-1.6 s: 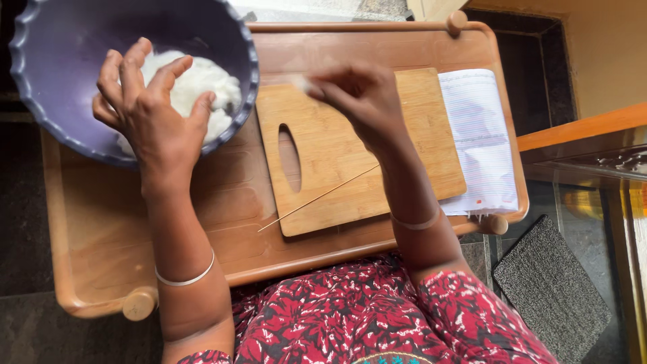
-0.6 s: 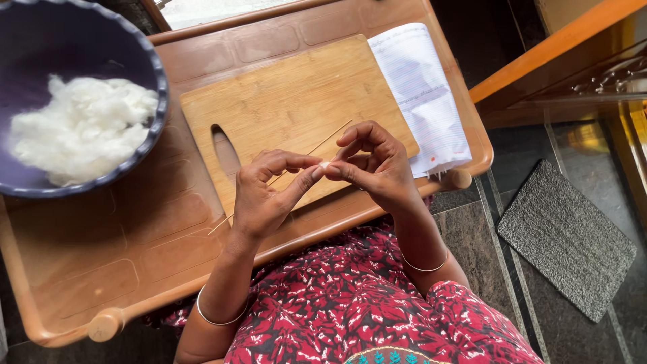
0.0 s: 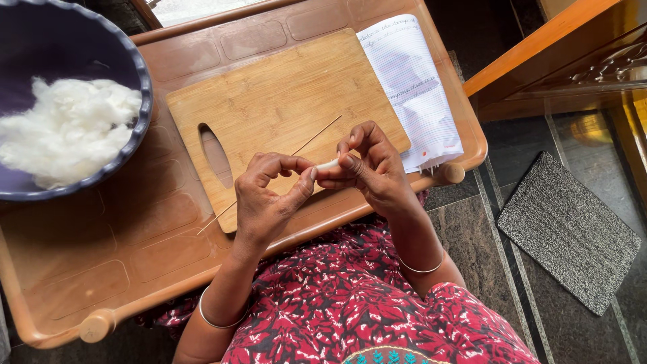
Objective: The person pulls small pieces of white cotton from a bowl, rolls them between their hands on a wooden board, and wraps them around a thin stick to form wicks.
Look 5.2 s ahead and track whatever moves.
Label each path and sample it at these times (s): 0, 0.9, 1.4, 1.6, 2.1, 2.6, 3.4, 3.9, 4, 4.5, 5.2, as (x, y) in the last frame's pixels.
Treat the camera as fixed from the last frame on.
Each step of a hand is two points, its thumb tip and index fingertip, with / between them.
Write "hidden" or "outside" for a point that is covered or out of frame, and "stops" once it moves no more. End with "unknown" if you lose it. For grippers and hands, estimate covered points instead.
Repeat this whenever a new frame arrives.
thin wooden stick: (271, 174) (271, 174) (273, 170) (268, 173) (267, 196) (271, 199) (242, 178) (235, 166) (240, 171) (238, 172) (244, 194)
small white cotton piece: (327, 165) (322, 163) (303, 164) (307, 157) (298, 156) (308, 174) (278, 155) (271, 136) (274, 142) (270, 148) (284, 165)
left hand: (315, 171)/(309, 167) (310, 166)/(307, 162) (248, 190)/(240, 177) (245, 189)/(238, 187) (234, 213)/(225, 214) (231, 224)/(226, 218) (198, 210)/(196, 199) (186, 202)/(188, 190) (191, 207)/(191, 196) (193, 209)/(191, 200) (206, 224)/(206, 212)
right hand: (346, 156)/(352, 143) (339, 157)/(344, 123) (311, 155)/(321, 134) (325, 143)/(337, 121) (313, 173)/(310, 138) (299, 242)/(304, 170) (271, 221)/(275, 148) (256, 193)/(266, 120) (264, 203)/(274, 131) (257, 212)/(265, 138) (273, 237)/(278, 165)

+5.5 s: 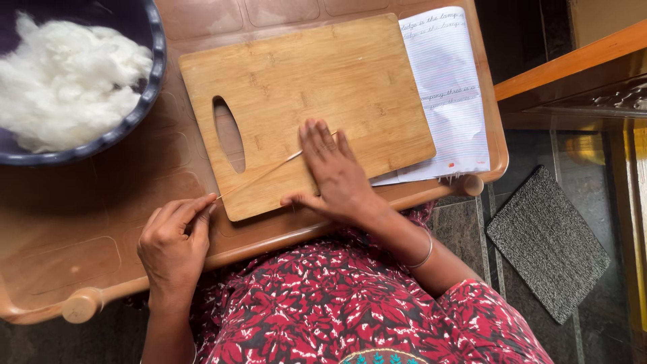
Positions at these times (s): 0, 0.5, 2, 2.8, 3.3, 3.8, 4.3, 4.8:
thin wooden stick: (259, 178) (271, 193) (308, 159) (283, 168) (295, 165) stops
small white cotton piece: (301, 152) (320, 176) hidden hidden hidden hidden hidden hidden
small white cotton piece: hidden hidden hidden hidden hidden (123, 63) (144, 52) (132, 92)
left hand: (211, 207)/(210, 198) (223, 215)/(221, 205) (275, 183)/(276, 174) (210, 189)/(205, 177) (137, 106)/(31, 42) (134, 83)/(117, 69) (145, 83)/(121, 68) (141, 76)/(126, 70)
right hand: (285, 204)/(307, 128) (325, 193)/(327, 162) (509, 200)/(515, 202) (380, 166)/(386, 158) (145, 72)/(139, 36) (133, 57)/(141, 51) (150, 46)/(161, 44) (147, 91)/(118, 45)

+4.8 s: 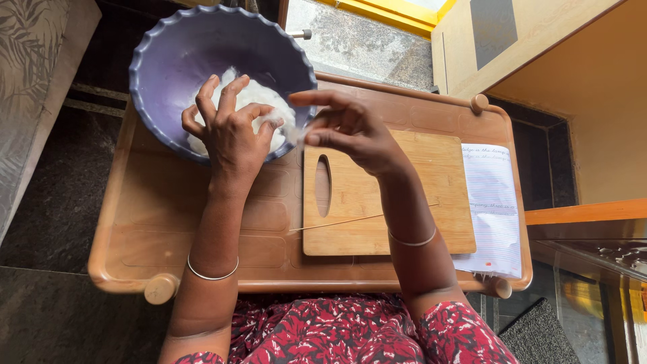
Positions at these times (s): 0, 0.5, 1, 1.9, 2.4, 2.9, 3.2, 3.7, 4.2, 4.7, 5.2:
small white cotton piece: (293, 133) (293, 118) (277, 121) (368, 149) (401, 223) (402, 229) (398, 229) (400, 234) (407, 245) (414, 243) (413, 242)
left hand: (275, 122)/(269, 116) (272, 123)/(267, 118) (273, 120)/(268, 117) (289, 129)/(277, 89) (393, 224)/(390, 217) (394, 234)/(388, 227) (394, 241)/(388, 232) (391, 240)/(386, 234) (413, 256)/(411, 235) (405, 251)/(402, 243) (405, 256)/(398, 247)
right hand: (307, 136)/(297, 104) (303, 114)/(304, 110) (286, 123)/(284, 97) (378, 146)/(381, 129) (413, 220)/(414, 207) (411, 233)/(421, 203) (407, 236)/(417, 212) (409, 246)/(414, 219) (414, 238)/(409, 239) (425, 248)/(413, 236) (429, 239)/(422, 233)

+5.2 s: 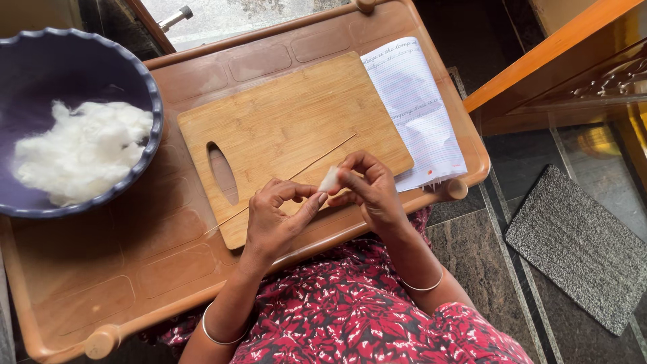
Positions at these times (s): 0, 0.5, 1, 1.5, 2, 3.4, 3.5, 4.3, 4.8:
thin wooden stick: (282, 183) (282, 183) (265, 176) (261, 178) (234, 194) (226, 212) (224, 210) (227, 213) (222, 218)
small white cotton piece: (330, 181) (315, 191) (322, 172) (321, 173) (288, 166) (274, 172) (272, 174) (278, 175) (277, 181)
left hand: (322, 199)/(316, 193) (307, 207)/(300, 194) (252, 195)/(247, 184) (246, 190)/(241, 189) (211, 211)/(204, 211) (209, 229)/(208, 221) (204, 227)/(203, 218) (197, 232)/(199, 218) (201, 233)/(201, 222)
right hand: (345, 170)/(342, 167) (329, 182)/(333, 163) (331, 171)/(340, 149) (332, 172)/(331, 155) (296, 165)/(302, 145) (263, 225)/(268, 154) (259, 230)/(265, 160) (284, 236)/(292, 170) (276, 249)/(283, 177)

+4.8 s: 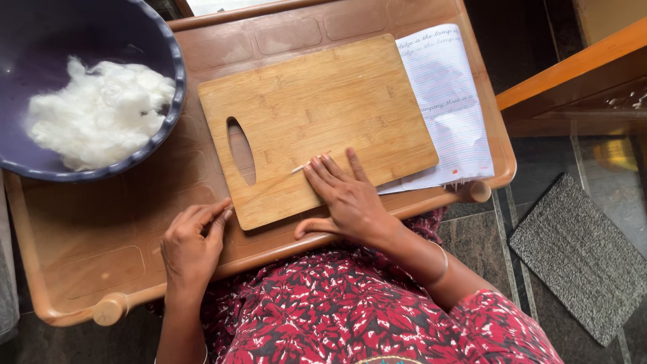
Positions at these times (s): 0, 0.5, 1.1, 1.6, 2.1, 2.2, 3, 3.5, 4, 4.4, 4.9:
thin wooden stick: (246, 197) (253, 204) (251, 215) (219, 177) (221, 185) (215, 178) (217, 186) (218, 191) (233, 205) (283, 196) (301, 189)
small white cotton piece: (305, 166) hidden hidden (276, 144) (283, 148) (274, 139) (266, 154) (270, 153) (306, 175) (464, 200) (503, 183)
left hand: (225, 211)/(226, 200) (230, 219)/(229, 209) (238, 225)/(237, 216) (205, 188)/(207, 179) (211, 195)/(212, 186) (204, 188)/(206, 180) (205, 196)/(205, 186) (213, 199)/(212, 190) (237, 206)/(236, 198) (295, 198)/(296, 193) (309, 191)/(306, 188)
right hand: (298, 235)/(311, 163) (291, 250)/(302, 177) (307, 258)/(320, 189) (252, 173)/(264, 106) (287, 192)/(293, 131) (272, 178)/(283, 111) (254, 210)/(259, 140) (266, 199)/(276, 129) (322, 185)/(319, 161) (471, 214)/(476, 209) (504, 182)/(517, 182)

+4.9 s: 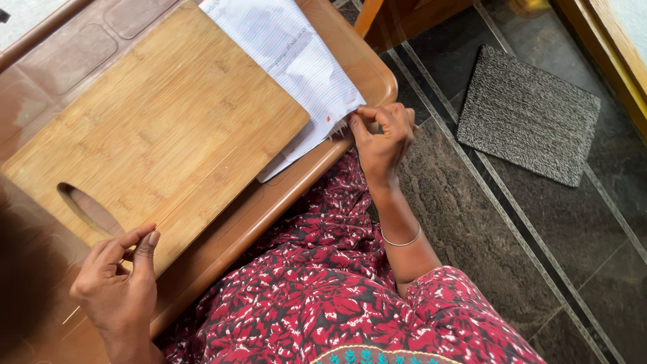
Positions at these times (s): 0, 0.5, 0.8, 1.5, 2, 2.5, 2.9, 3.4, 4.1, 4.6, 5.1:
thin wooden stick: (157, 227) (100, 259) (84, 257) (97, 246) stops
small white cotton piece: hidden hidden hidden hidden outside outside outside outside (51, 209) (151, 177) (208, 189)
left hand: (152, 232)/(147, 230) (97, 264)/(88, 259) (54, 289)/(33, 281) outside outside outside outside outside (47, 239)/(24, 225) (135, 207)/(122, 199) (194, 221)/(180, 212)
right hand: (351, 116)/(360, 111) (336, 133)/(349, 131) (179, 182)/(175, 172) outside outside outside outside outside (64, 193)/(55, 154) (173, 145)/(172, 120) (205, 149)/(172, 138)

